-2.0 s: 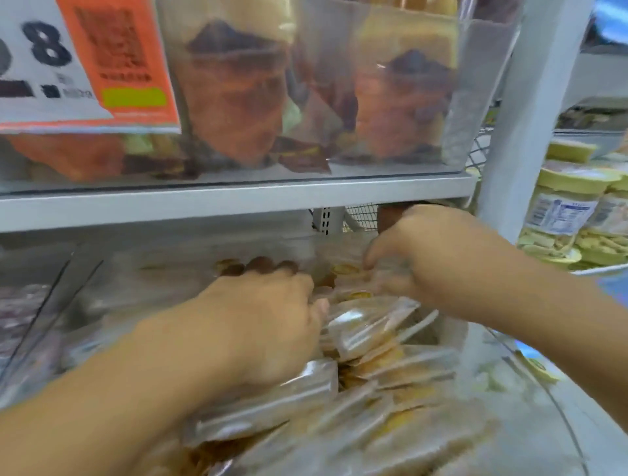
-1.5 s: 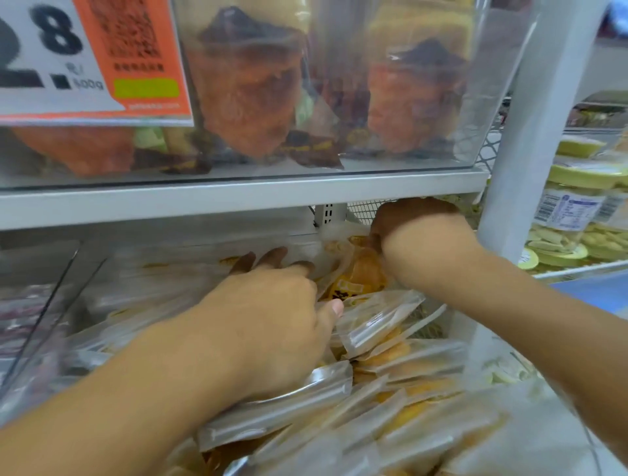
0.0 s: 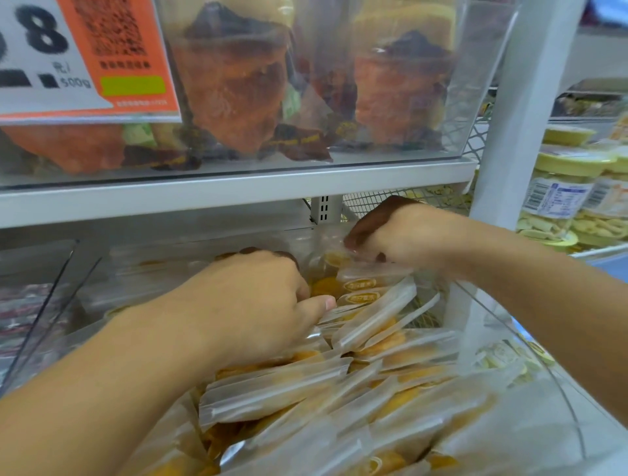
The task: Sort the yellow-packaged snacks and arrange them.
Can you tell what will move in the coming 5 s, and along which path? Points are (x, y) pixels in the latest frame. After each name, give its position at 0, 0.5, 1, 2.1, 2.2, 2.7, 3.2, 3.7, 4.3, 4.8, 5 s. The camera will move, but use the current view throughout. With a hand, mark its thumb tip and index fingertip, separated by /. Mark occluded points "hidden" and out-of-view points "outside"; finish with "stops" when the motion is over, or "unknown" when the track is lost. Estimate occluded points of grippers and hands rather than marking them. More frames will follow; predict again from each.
clear packet of yellow snack: (359, 302) (359, 302) (359, 302) (357, 314) (353, 316) (362, 301) (351, 288) hidden hidden hidden hidden
clear packet of yellow snack: (375, 318) (375, 318) (375, 318) (375, 318) (375, 318) (375, 318) (375, 318) (357, 330) (384, 318) (386, 304) (386, 304)
clear packet of yellow snack: (410, 349) (410, 349) (410, 349) (410, 349) (410, 349) (410, 349) (410, 349) (410, 349) (410, 349) (393, 343) (400, 326)
left hand: (339, 290)/(282, 326) (343, 295)/(303, 307) (342, 298)/(326, 288) (352, 301)/(302, 326) (347, 293)/(310, 317) (295, 310)/(285, 320) (345, 299)/(307, 316) (326, 314)/(375, 323) (376, 332)/(333, 329) (369, 318)/(339, 325) (392, 340)/(339, 340)
right hand: (351, 245)/(351, 252) (336, 295)/(343, 290) (364, 271)/(371, 274) (365, 344)/(349, 308) (359, 331)/(376, 318) (374, 282)/(391, 274) (362, 331)/(356, 308) (367, 320)/(380, 316) (392, 328)/(395, 276) (397, 379)/(391, 345) (404, 301)/(420, 299)

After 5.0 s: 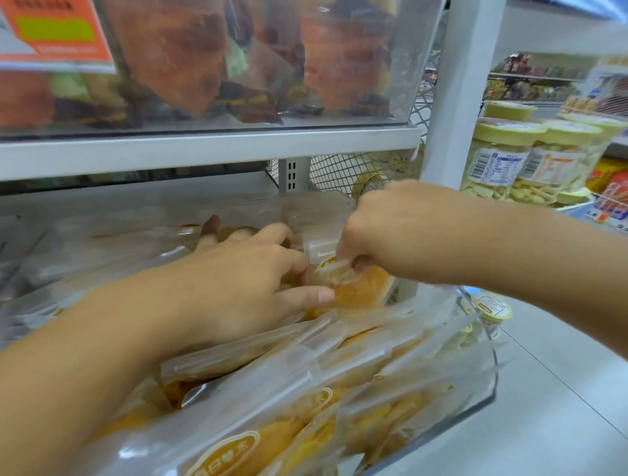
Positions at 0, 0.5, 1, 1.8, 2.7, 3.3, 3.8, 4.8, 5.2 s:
clear packet of yellow snack: (368, 320) (368, 320) (349, 297) (339, 274) hidden hidden hidden hidden hidden
clear packet of yellow snack: hidden (373, 335) (373, 335) (367, 311) (353, 327) (365, 320) (365, 305) (349, 312) (343, 303)
left hand: (342, 291)/(299, 301) (330, 284)/(306, 309) (337, 294)/(313, 304) (343, 281)/(308, 311) (345, 296)/(321, 312) (383, 311)/(305, 306) (331, 368)/(329, 311) unknown
right hand: (359, 262)/(373, 260) (372, 320)/(352, 296) (340, 270)/(368, 255) (365, 285)/(355, 290) (325, 348)/(341, 304) (366, 327)/(358, 328) (384, 316)/(408, 309) (319, 330)/(346, 336) unknown

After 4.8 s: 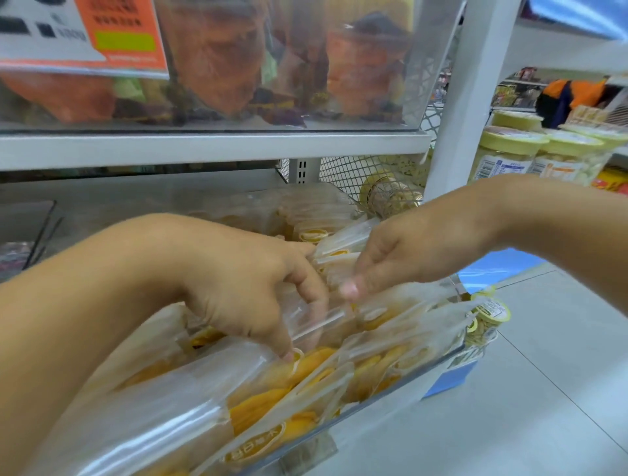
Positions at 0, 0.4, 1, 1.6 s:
clear packet of yellow snack: (358, 299) (353, 292) (347, 283) (351, 274)

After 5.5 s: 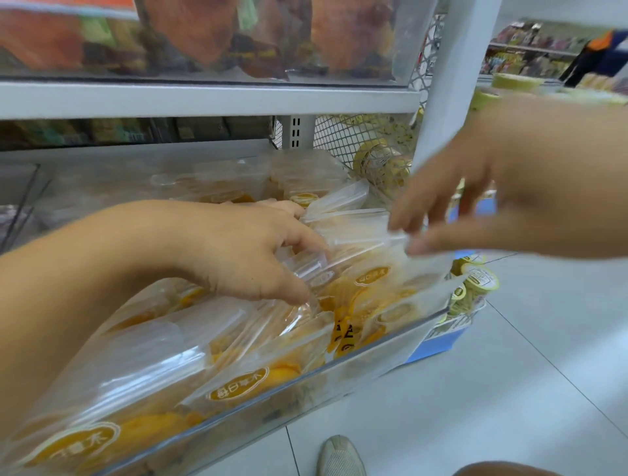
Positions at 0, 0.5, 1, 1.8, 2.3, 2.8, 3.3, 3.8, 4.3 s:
clear packet of yellow snack: (368, 280) (351, 279) (345, 260) hidden hidden hidden hidden hidden hidden
clear packet of yellow snack: hidden hidden hidden hidden hidden (84, 199) (67, 216) (67, 214) (54, 221)
left hand: (330, 309)/(347, 272) (319, 303)/(315, 270) (318, 311)/(339, 286) (245, 212)/(231, 204) (198, 202)/(186, 198) (88, 240)/(89, 227) (70, 240)/(54, 220) (81, 250)/(104, 230) (94, 250)/(105, 213)

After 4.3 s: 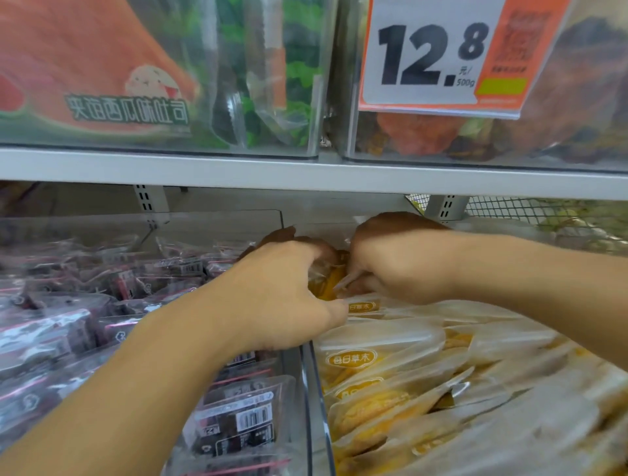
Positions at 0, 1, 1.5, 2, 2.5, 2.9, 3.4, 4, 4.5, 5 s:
clear packet of yellow snack: (330, 270) (330, 265) (346, 249) (346, 249) hidden hidden hidden hidden hidden hidden
clear packet of yellow snack: (363, 307) (363, 307) (363, 307) (364, 298) (343, 291) (339, 295) (345, 292) (330, 285) hidden hidden
left hand: (356, 302)/(351, 266) (308, 277)/(306, 259) (314, 273)/(327, 268) (393, 339)/(343, 269) (379, 329)/(335, 250) (351, 313)/(334, 278) (335, 263)/(316, 267) (331, 259)/(312, 270) (340, 304)/(339, 267) (346, 296)/(321, 286)
right hand: (346, 287)/(361, 283) (334, 299)/(356, 282) (356, 291)/(353, 248) (356, 306)/(375, 312) (313, 282)/(296, 284) (337, 305)/(320, 307) (371, 312)/(363, 304) (343, 333)/(362, 327) (331, 288)/(365, 297) (342, 309)/(333, 302)

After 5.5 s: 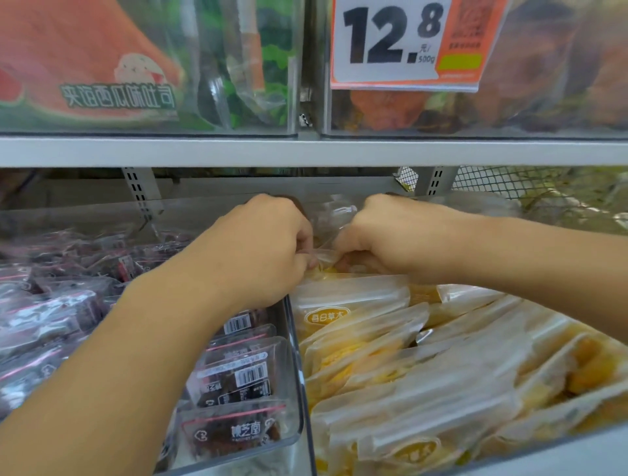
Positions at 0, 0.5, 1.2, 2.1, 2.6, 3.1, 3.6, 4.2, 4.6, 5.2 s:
clear packet of yellow snack: hidden hidden (398, 252) (368, 234) (349, 238) (316, 240) (351, 244) (353, 249) (359, 221) (359, 221)
left hand: (319, 256)/(303, 266) (396, 275)/(350, 245) (371, 267)/(360, 241) (365, 272)/(353, 224) (345, 281)/(356, 240) (337, 274)/(347, 237) (360, 235)/(360, 226) (375, 268)/(368, 232) (392, 408)/(363, 239) (439, 406)/(405, 287)
right hand: (338, 263)/(338, 264) (374, 275)/(372, 278) (413, 277)/(387, 210) (387, 271)/(381, 267) (355, 242)/(345, 244) (323, 275)/(339, 286) (355, 266)/(360, 237) (362, 366)/(378, 327) (352, 318)/(365, 297) (389, 315)/(393, 312)

